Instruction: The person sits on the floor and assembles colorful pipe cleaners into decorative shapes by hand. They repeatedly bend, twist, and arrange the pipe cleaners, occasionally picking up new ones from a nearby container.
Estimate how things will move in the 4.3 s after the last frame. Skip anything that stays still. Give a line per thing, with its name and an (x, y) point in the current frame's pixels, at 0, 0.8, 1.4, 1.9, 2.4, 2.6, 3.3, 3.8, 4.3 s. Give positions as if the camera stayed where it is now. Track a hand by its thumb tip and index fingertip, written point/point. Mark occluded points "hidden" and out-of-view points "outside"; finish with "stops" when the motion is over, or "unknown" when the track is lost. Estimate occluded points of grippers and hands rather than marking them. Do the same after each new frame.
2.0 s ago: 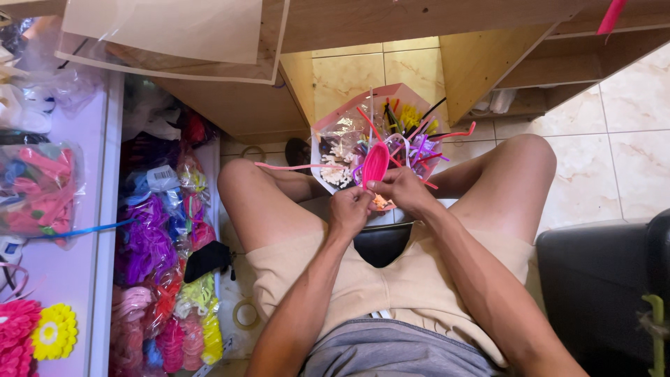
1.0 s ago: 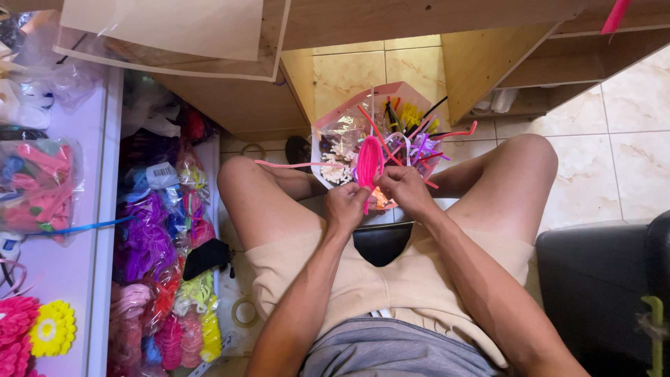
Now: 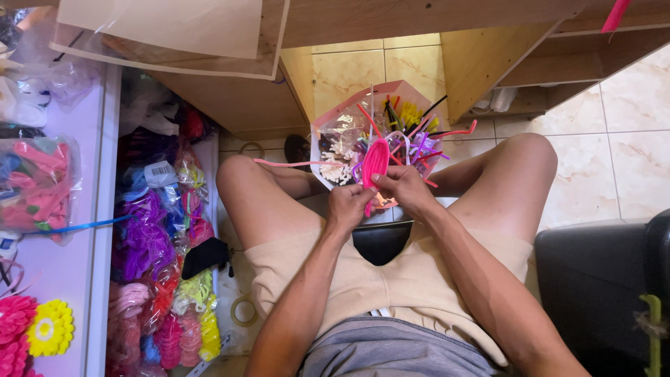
pink pipe cleaner petal: (375, 167) (382, 171) (391, 179) (382, 177) (365, 216) (365, 216) (371, 202) (378, 205) (376, 209)
left hand: (377, 192)/(377, 198) (380, 198)/(382, 206) (386, 200)/(388, 208) (376, 205)/(381, 210) (378, 190)/(385, 196) (381, 193)/(385, 199) (362, 177)/(357, 169) (358, 179)/(362, 179) (356, 180)/(360, 180)
right hand: (368, 177)/(373, 187) (362, 181)/(366, 196) (387, 144)/(381, 169) (389, 162)/(388, 150) (375, 189)/(369, 183) (378, 189)/(374, 183) (369, 185)/(366, 174) (373, 188)/(366, 180) (368, 191)/(362, 186)

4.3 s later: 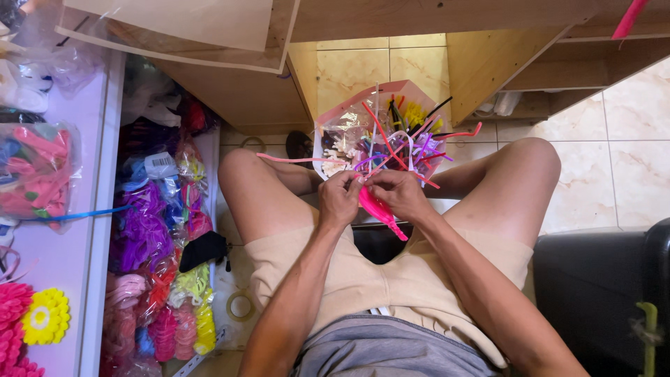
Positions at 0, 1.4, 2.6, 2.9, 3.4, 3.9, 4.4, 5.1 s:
pink pipe cleaner petal: (378, 207) (365, 185) (355, 178) (351, 177) (347, 177) (366, 181) (377, 199) (372, 192)
left hand: (359, 178)/(363, 178) (362, 175)/(360, 183) (362, 179)/(359, 189) (361, 177)/(359, 189) (365, 177)/(357, 189) (374, 180)/(367, 172) (364, 174)/(365, 178) (356, 170)/(359, 175)
right hand: (370, 189)/(365, 184) (376, 184)/(373, 176) (371, 187)/(369, 179) (371, 187)/(366, 178) (372, 188)/(368, 181) (374, 173)/(372, 162) (371, 182)/(371, 174) (369, 187)/(369, 174)

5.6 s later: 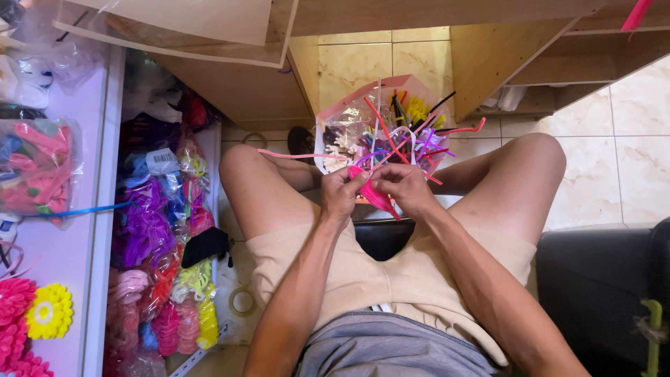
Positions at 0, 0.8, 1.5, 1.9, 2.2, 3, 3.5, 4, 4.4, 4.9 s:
pink pipe cleaner petal: (372, 191) (363, 182) (351, 166) (349, 167) (367, 159) (384, 160) (389, 166) (385, 182) (384, 188) (383, 189)
left hand: (368, 172)/(365, 179) (365, 171)/(362, 174) (370, 170)/(366, 173) (364, 173)/(362, 173) (375, 171)/(374, 158) (379, 183)/(380, 193) (381, 191)/(381, 200) (390, 200)/(389, 204) (392, 200)/(390, 208) (391, 206)/(393, 209)
right hand: (371, 184)/(371, 177) (369, 184)/(371, 175) (367, 187)/(370, 173) (365, 186)/(367, 177) (380, 171)/(378, 166) (378, 164)/(375, 173) (370, 174)/(377, 179) (375, 170)/(381, 173) stops

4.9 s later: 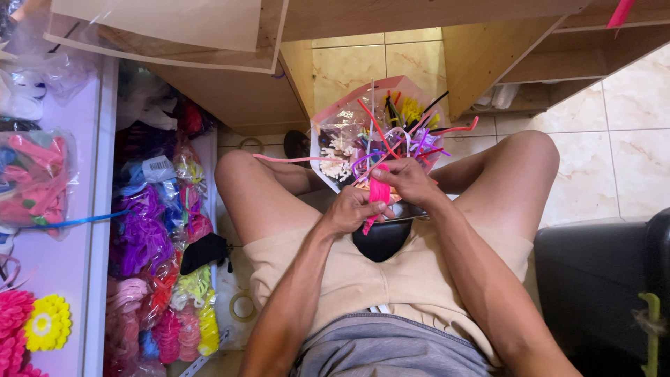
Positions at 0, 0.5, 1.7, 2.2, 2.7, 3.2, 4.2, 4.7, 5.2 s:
pink pipe cleaner petal: (379, 190) (364, 173) (355, 181) (349, 178) (352, 175) (372, 192) (383, 192) (357, 155) outside
left hand: (387, 207)/(390, 209) (377, 179)/(380, 188) (364, 166)/(365, 183) (359, 163)/(360, 184) (347, 149)/(361, 171) (382, 184)/(384, 189) (386, 208)/(389, 214) (370, 166)/(372, 177) (369, 179)/(372, 173)
right hand: (371, 173)/(377, 180) (380, 152)/(371, 152) (349, 186)/(356, 204) (346, 194)/(351, 208) (349, 190)/(354, 207) (372, 169)/(371, 171) (377, 162)/(387, 181) (360, 184)/(357, 177) outside

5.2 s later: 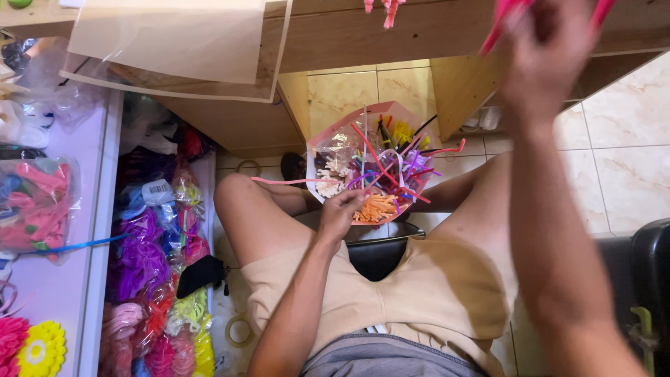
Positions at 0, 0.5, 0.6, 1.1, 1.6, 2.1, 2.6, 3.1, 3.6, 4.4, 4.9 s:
red pipe cleaners: (381, 168) (381, 168) (381, 168) (381, 168) (385, 166) (342, 216) (323, 188) (314, 195) (324, 200) (326, 188) (313, 194)
left hand: (363, 199)/(366, 194) (351, 195)/(353, 190) (352, 194)/(354, 190) (348, 194)/(351, 190) (350, 194)/(352, 192) (341, 189)/(347, 183) (321, 182)/(330, 179) (294, 179)/(300, 173) (287, 170)/(287, 168) (285, 164)/(289, 159) (309, 179)/(315, 178)
right hand: (513, 11)/(526, 26) outside (521, 40)/(508, 51) (404, 197)/(400, 196) (403, 190)/(401, 189) (364, 241)/(353, 233) (345, 216)/(342, 223) (354, 231)/(350, 240) (371, 230)/(370, 241) (371, 222)/(370, 232) (385, 195)/(388, 190)

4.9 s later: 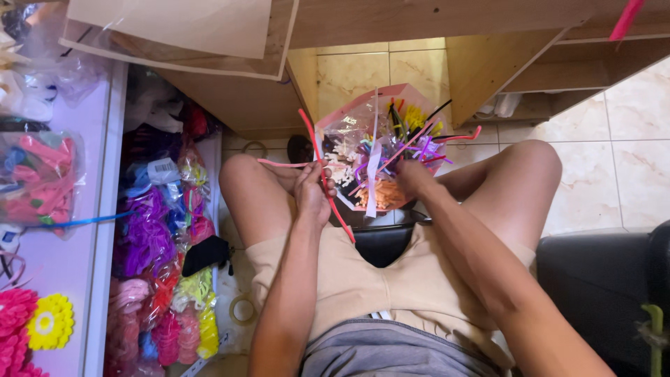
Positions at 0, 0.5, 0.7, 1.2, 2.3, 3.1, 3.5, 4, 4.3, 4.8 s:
red pipe cleaners: (323, 179) (323, 180) (324, 182) (327, 180) (334, 180) (336, 180) (353, 174) (348, 185) (334, 185) (331, 184)
left hand: (319, 163)/(324, 162) (320, 164)/(326, 164) (320, 165)/(326, 165) (323, 165)/(329, 165) (333, 167)/(337, 165) (334, 166)/(338, 166) (361, 169)/(362, 166) (352, 169)/(363, 167) (333, 161)/(342, 167) (328, 161)/(337, 167)
right hand: (395, 182)/(399, 178) (419, 176)/(420, 180) (415, 173)/(413, 174) (425, 152)/(426, 153) (418, 175)/(418, 176) (417, 169)/(422, 167) (410, 147)/(412, 147) (386, 250)/(387, 245) (392, 213)/(396, 214) (418, 176)/(418, 178)

